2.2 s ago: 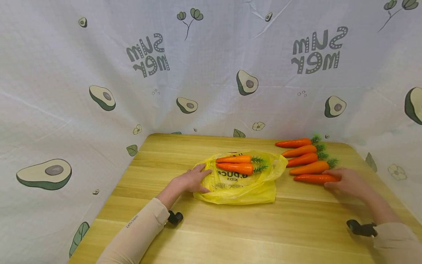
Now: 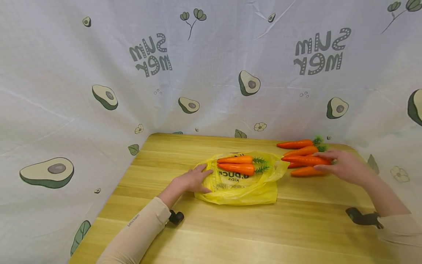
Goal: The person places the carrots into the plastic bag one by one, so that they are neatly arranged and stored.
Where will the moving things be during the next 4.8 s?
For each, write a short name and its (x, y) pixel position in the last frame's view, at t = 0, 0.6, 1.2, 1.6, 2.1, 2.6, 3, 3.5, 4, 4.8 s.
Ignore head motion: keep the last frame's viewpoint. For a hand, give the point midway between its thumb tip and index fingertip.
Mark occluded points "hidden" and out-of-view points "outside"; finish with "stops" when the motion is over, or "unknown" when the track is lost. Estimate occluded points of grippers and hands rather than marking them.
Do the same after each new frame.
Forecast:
red-orange toy carrot: (309, 161) (299, 159) (290, 159) (285, 160) (274, 161) (260, 161) (250, 161) (239, 162) (236, 168) (234, 173)
right hand: (324, 162) (313, 160) (303, 162) (297, 163) (287, 163) (274, 163) (263, 163) (252, 165) (249, 169) (248, 176)

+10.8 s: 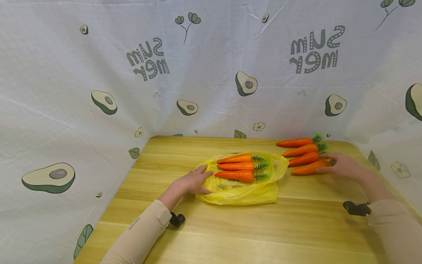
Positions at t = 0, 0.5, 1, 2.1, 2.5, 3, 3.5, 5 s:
light orange toy carrot: (313, 168) (313, 167) (312, 165) (313, 166) (313, 166) (314, 167) (313, 161) (290, 151)
right hand: (328, 164) (331, 167) (332, 166) (332, 166) (332, 167) (334, 168) (333, 163) (308, 152)

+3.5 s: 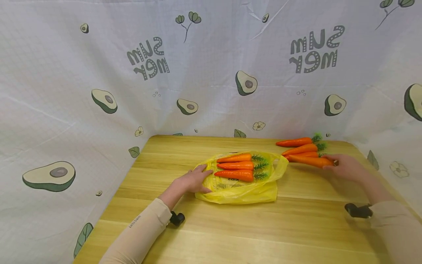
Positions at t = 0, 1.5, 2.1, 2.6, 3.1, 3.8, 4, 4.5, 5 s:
light orange toy carrot: (313, 161) (290, 150) (277, 153) (267, 156) (259, 160) (246, 169) (243, 171) (238, 174) (235, 178)
right hand: (332, 162) (308, 151) (294, 153) (286, 156) (277, 161) (265, 168) (262, 170) (256, 173) (251, 176)

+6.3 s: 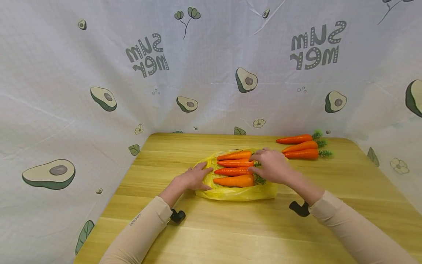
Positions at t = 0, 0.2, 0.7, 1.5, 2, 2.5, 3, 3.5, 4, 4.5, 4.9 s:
right hand: (257, 168) (263, 162) (278, 151) (298, 144) (304, 146) (302, 152) (311, 152) (317, 154) stops

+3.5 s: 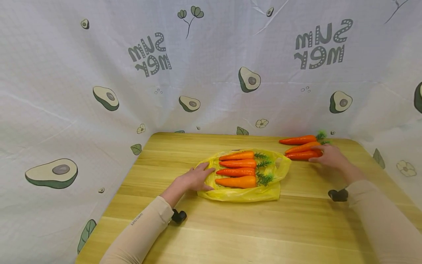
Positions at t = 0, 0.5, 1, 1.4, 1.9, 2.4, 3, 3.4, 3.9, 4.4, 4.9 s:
red-orange toy carrot: (305, 155) (304, 157) (306, 156) (305, 155) (302, 151) (298, 148) (287, 145) (277, 144) (270, 146) (257, 150) (246, 154)
right hand: (321, 155) (323, 156) (323, 156) (323, 155) (319, 151) (315, 148) (303, 145) (295, 144) (284, 146) (271, 148) (261, 153)

